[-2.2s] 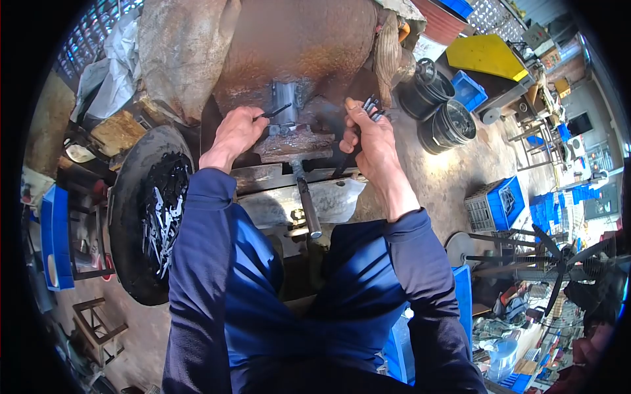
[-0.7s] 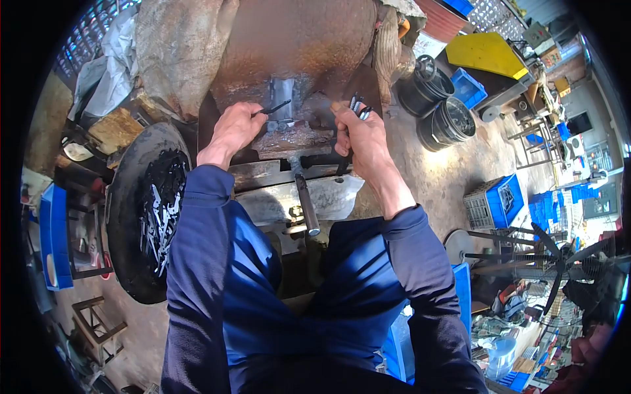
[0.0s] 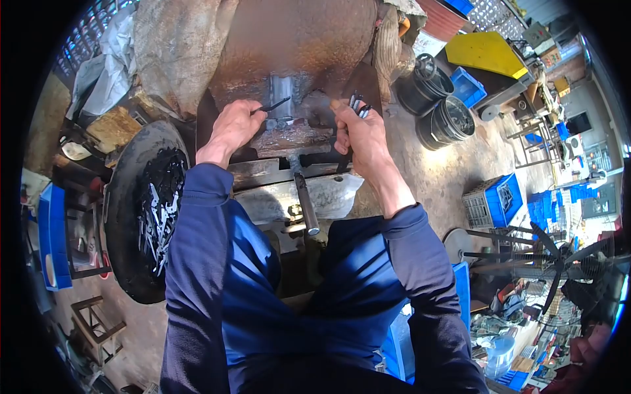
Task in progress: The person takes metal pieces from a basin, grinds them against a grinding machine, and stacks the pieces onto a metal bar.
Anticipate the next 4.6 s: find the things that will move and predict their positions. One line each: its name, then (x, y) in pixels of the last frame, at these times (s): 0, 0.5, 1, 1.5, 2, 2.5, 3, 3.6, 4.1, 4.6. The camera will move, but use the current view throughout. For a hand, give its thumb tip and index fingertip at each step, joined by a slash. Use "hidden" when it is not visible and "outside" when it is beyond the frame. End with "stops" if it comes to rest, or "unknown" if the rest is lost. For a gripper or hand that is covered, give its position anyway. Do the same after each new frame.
bundle of dark metal blades: (355, 118) (356, 116) (337, 171) (317, 216) (326, 118) (307, 38) (307, 45) (306, 48) stops
metal bar lever of the grinding jig: (306, 203) (306, 203) (306, 203) (306, 203) (328, 98) (300, 38) stops
thin metal blade: (273, 105) (272, 103) (265, 104) (256, 100) (267, 53) (366, 241) (307, 244) (323, 262) (143, 199) (159, 255)
left hand: (261, 116)/(256, 108) (259, 111)/(255, 108) (253, 114)/(245, 106) (247, 109)/(245, 104) (257, 76)/(266, 78) (335, 279)/(363, 274) (273, 296)/(330, 313) (298, 311)/(326, 322) (151, 209)/(158, 208) (170, 259)/(153, 253)
right hand: (336, 106)/(338, 109) (337, 104)/(338, 109) (322, 174)/(317, 160) (317, 222)/(298, 205) (298, 97)/(302, 90) (284, 31)/(292, 28) (282, 26)/(291, 24) (281, 26)/(289, 25) stops

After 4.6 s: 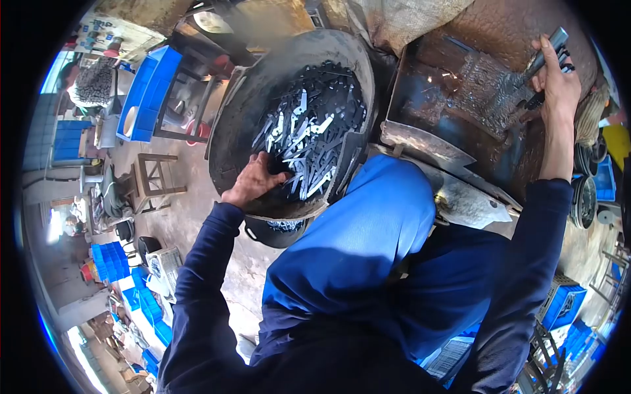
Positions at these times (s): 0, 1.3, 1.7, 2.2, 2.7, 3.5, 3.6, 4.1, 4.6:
thin metal blade: (275, 164) (288, 174) hidden hidden hidden hidden hidden hidden hidden
left hand: (286, 175)/(267, 158) (300, 188)/(282, 169) (292, 183)/(281, 172) (288, 172)/(286, 170) (292, 160)/(292, 172) (265, 123)/(265, 133) (291, 114)/(285, 114) (315, 129)/(310, 112) (316, 101)/(310, 98)

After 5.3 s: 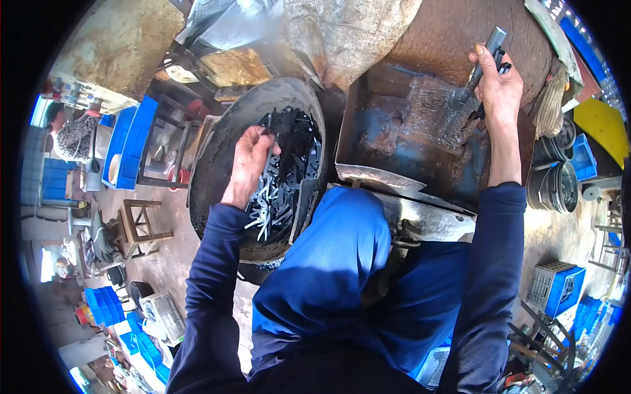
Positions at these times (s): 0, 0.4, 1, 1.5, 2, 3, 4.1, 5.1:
bundle of dark metal blades: (492, 89) (492, 87) (502, 98) (460, 241) (465, 246) (515, 168) (506, 225) (489, 203)
metal bar lever of the grinding jig: (486, 55) (488, 59) (493, 75) (455, 228) (434, 245) (434, 245) (434, 245) (484, 168)
thin metal blade: hidden (435, 47) (449, 79) (448, 105) (436, 126) (445, 93) (443, 146) hidden
thin dark metal blade: (268, 128) (444, 36) (452, 69) (453, 102) (441, 127) (456, 98) (435, 119) (420, 74)
left hand: (270, 136)/(272, 135) (431, 64)/(429, 53) (446, 92)/(443, 99) (442, 117)/(435, 112) (423, 137)/(420, 128) (444, 109)/(449, 119) (424, 123)/(421, 119) (416, 85)/(413, 82)
right hand: (477, 48)/(478, 51) (480, 49)/(481, 55) (485, 72)/(478, 75) (435, 240)/(442, 219) (449, 249)/(440, 233) (504, 145)/(500, 144) (537, 188)/(530, 191) (469, 175)/(475, 159)

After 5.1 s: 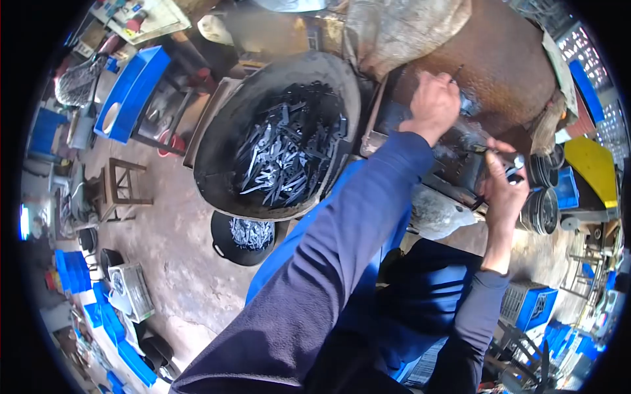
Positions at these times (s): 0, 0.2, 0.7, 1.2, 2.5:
bundle of dark metal blades: (503, 179) (518, 136) (517, 93) (516, 89) (507, 101)
metal bar lever of the grinding jig: (498, 155) (509, 117) (507, 83) (507, 79) (506, 76)
thin dark metal blade: (456, 75) (469, 77) (484, 86) (493, 94) (487, 88)
left hand: (452, 82)/(447, 80) (463, 85)/(460, 85) (477, 98)/(472, 96) (485, 104)/(481, 108) (482, 101)/(488, 110)
right hand: (490, 155)/(494, 145) (502, 110)/(503, 107) (502, 78)/(501, 78) (501, 73)/(502, 72) (500, 72)/(501, 71)

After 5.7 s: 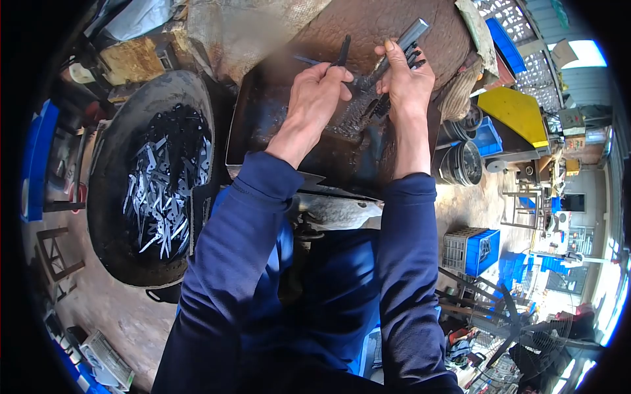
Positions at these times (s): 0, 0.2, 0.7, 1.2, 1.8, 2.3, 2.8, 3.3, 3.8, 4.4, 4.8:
bundle of dark metal blades: hidden (395, 86) (407, 112) (365, 229) (406, 201) (401, 167) (409, 167) (418, 185) (417, 190) (353, 252) (389, 212)
metal bar lever of the grinding jig: hidden (400, 48) (403, 75) (361, 230) (345, 240) (345, 240) (345, 240) (345, 240) (345, 240) (346, 247) (378, 200)
thin metal blade: hidden hidden hidden hidden (337, 125) (389, 127) (398, 139) (411, 154) hidden hidden hidden
thin dark metal blade: (342, 55) (343, 54) (330, 53) (339, 78) (329, 113) (387, 106) (343, 95) (336, 126) (344, 134) hidden hidden
left hand: (341, 71)/(349, 80) (342, 72)/(350, 81) (340, 70)/(341, 76) (335, 89)/(326, 94) (314, 123)/(314, 117) (383, 122)/(383, 134) (330, 103)/(328, 106) (315, 127)/(325, 126) (325, 122)/(328, 116) (335, 104)/(335, 102) (352, 94)/(351, 92)

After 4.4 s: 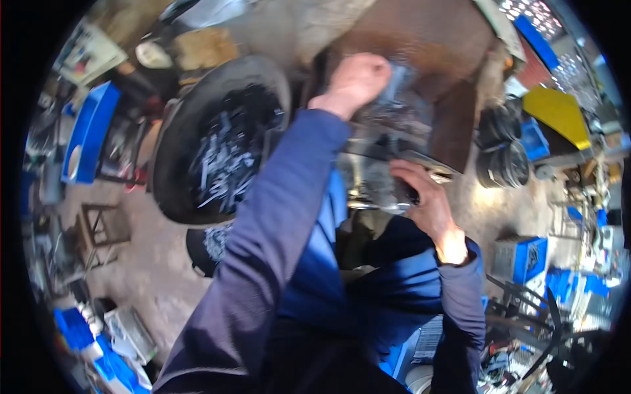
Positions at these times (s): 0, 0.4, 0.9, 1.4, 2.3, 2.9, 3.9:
bundle of dark metal blades: (407, 191) (436, 148) (445, 65) (444, 42) (429, 63) (425, 68) (426, 68)
metal bar lever of the grinding jig: (401, 187) (426, 138) (433, 47) (430, 37) (420, 46) (419, 46) (423, 42)
left hand: (387, 69)/(387, 71) (398, 61)/(398, 62) (402, 60)/(402, 63) (404, 60)/(402, 67) (218, 176)/(220, 173) (197, 202)/(198, 194) (205, 165)/(202, 167)
right hand: (403, 192)/(399, 173) (414, 144)/(419, 128) (426, 46)/(425, 52) (423, 33)/(421, 41) (418, 32)/(428, 28) (420, 28)/(422, 35) (422, 30)/(422, 40)

